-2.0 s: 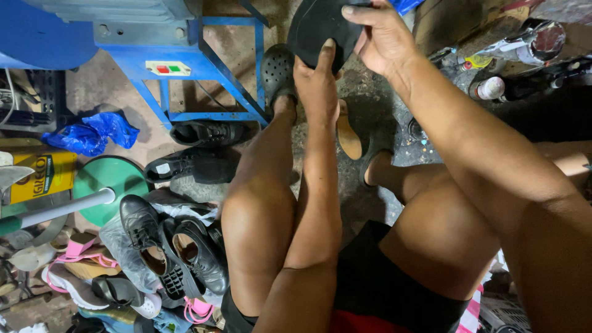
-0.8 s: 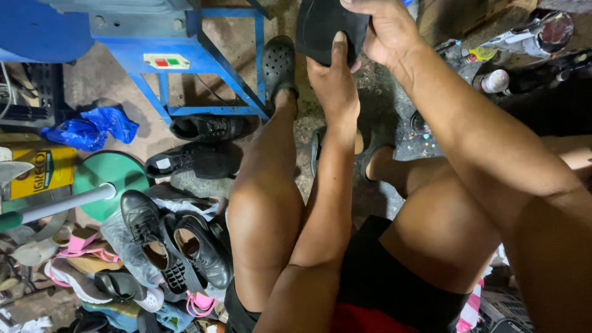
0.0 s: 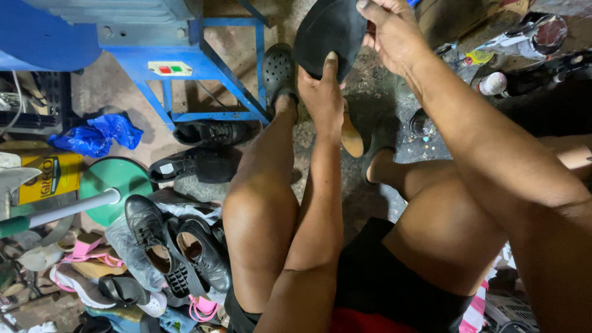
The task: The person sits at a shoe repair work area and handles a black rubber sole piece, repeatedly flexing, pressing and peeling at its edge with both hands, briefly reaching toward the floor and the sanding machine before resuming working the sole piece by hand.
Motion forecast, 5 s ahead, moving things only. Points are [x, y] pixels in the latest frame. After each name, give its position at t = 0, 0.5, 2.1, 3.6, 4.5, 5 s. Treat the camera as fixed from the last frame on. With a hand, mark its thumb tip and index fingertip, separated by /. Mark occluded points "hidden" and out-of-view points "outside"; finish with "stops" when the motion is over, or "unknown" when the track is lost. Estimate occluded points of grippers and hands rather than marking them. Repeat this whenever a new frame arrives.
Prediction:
black rubber sole piece: [330, 33] [312, 22] [303, 26] [303, 22] [309, 33] [313, 36]
left hand: [331, 55]/[319, 43] [328, 47]/[327, 40] [328, 15]/[348, 21] [330, 11]/[353, 30] [336, 25]/[352, 30] [341, 36]/[351, 36]
right hand: [358, 0]/[357, 6] [351, 15]/[360, 13] [346, 4]/outside [343, 4]/[344, 5] [349, 17]/[350, 18] [356, 9]/[357, 20]

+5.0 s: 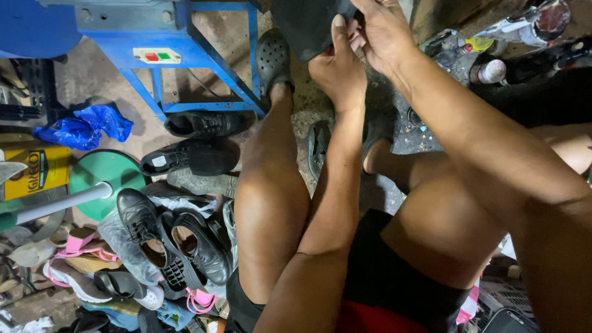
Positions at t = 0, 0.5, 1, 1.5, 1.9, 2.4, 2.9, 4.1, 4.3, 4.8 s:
black rubber sole piece: [309, 20] [302, 13] [305, 19] [309, 17] [298, 9] [297, 8] [306, 16] [306, 18] [307, 20] [309, 10]
left hand: [338, 21]/[348, 20] [336, 11]/[349, 10] [337, 23]/[347, 20] [336, 29]/[349, 62] [320, 9]/[352, 26] [323, 8]/outside [333, 22]/[354, 10] [336, 16]/[349, 10] [340, 22]/[353, 18] [319, 21]/[319, 15]
right hand: outside/[354, 4] outside outside outside/[348, 5] [328, 5]/[332, 5] outside [342, 6]/outside outside [347, 3]/[354, 6] [349, 4]/[346, 0]

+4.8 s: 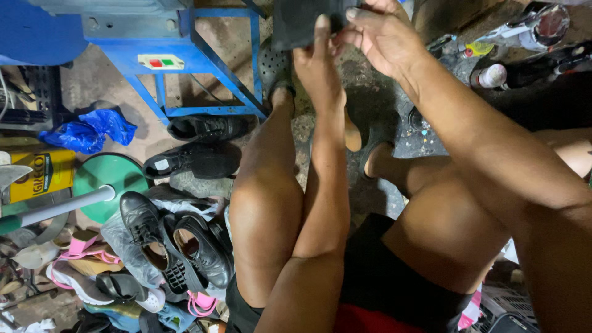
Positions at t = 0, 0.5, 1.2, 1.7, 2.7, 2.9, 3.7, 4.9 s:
black rubber sole piece: [310, 17] [294, 11] [307, 20] [295, 4] [306, 19] [312, 21] [295, 21] [291, 16]
left hand: [320, 27]/[320, 22] [322, 4]/[325, 5] [330, 23]/[327, 18] [320, 0]/[321, 1] [330, 21]/[330, 19] [334, 25]/[334, 23] [327, 10]/[334, 0] [316, 1]/[339, 23]
right hand: [349, 11]/[346, 7] outside [350, 15]/[346, 7] outside [349, 18]/[348, 8] [338, 18]/[341, 6] outside/[351, 1] [339, 4]/outside

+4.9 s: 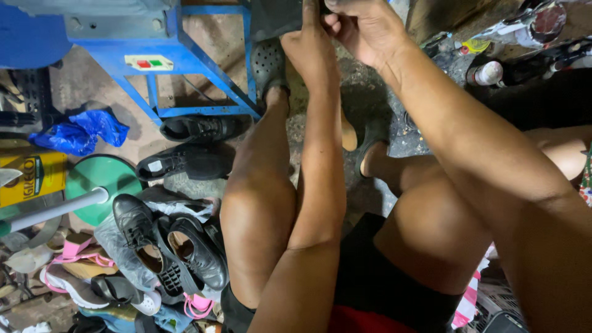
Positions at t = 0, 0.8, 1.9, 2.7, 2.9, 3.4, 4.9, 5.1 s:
black rubber sole piece: [283, 15] [299, 21] [287, 17] [296, 30] [293, 27] [281, 20] [289, 29] [296, 33]
left hand: outside/[332, 21] [321, 17]/[331, 31] [308, 1]/[342, 17] [322, 34]/[348, 42] [320, 26]/[354, 39] [303, 8]/[337, 22] [317, 19]/[351, 33] [320, 24]/[355, 37]
right hand: [331, 2]/outside [349, 2]/[345, 4] outside [341, 7]/[346, 23] [342, 9]/[348, 19] outside/[347, 4] outside/[349, 10] [339, 1]/[352, 13]

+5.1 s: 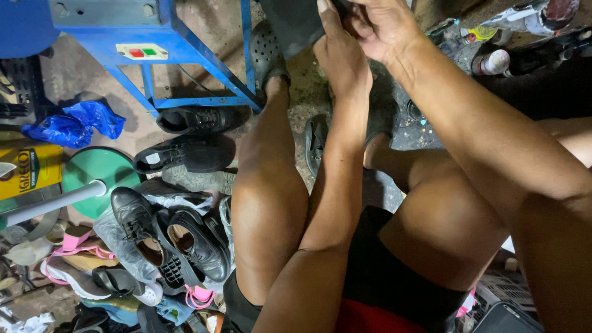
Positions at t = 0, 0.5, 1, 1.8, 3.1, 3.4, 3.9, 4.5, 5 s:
black rubber sole piece: [296, 19] [300, 21] [300, 9] outside [305, 7] [309, 7] [292, 0] outside outside
left hand: [322, 10]/[359, 23] [323, 20]/[358, 34] [319, 5]/[320, 2] outside outside [326, 5]/[332, 1] outside [315, 4]/outside outside
right hand: outside outside/[360, 11] [347, 11]/outside outside outside outside outside outside outside

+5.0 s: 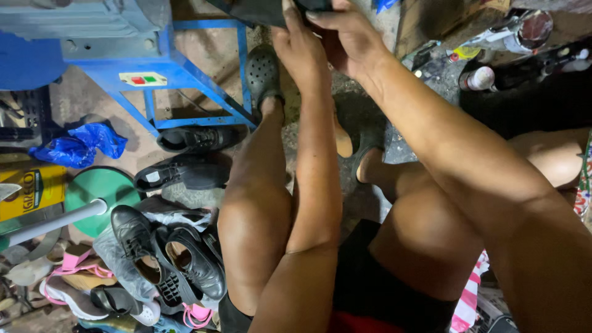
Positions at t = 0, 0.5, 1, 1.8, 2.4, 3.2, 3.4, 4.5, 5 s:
black rubber sole piece: [268, 9] [278, 14] [286, 23] [286, 18] [308, 23] [306, 18] [305, 17] [308, 24] [313, 22]
left hand: [288, 7]/[299, 3] [299, 15]/[308, 7] [300, 32]/[309, 27] [304, 18]/[317, 21] [296, 18]/[311, 26] [296, 23]/[298, 13] [290, 14]/[301, 11] [293, 27]/[294, 17] [303, 25]/[301, 15]
right hand: [313, 17]/outside [323, 22]/[318, 4] [329, 28]/[317, 3] [326, 20]/[327, 5] [326, 29]/[320, 4] [331, 32]/outside [328, 26]/[318, 0] [344, 14]/[328, 10] [317, 30]/[318, 5]

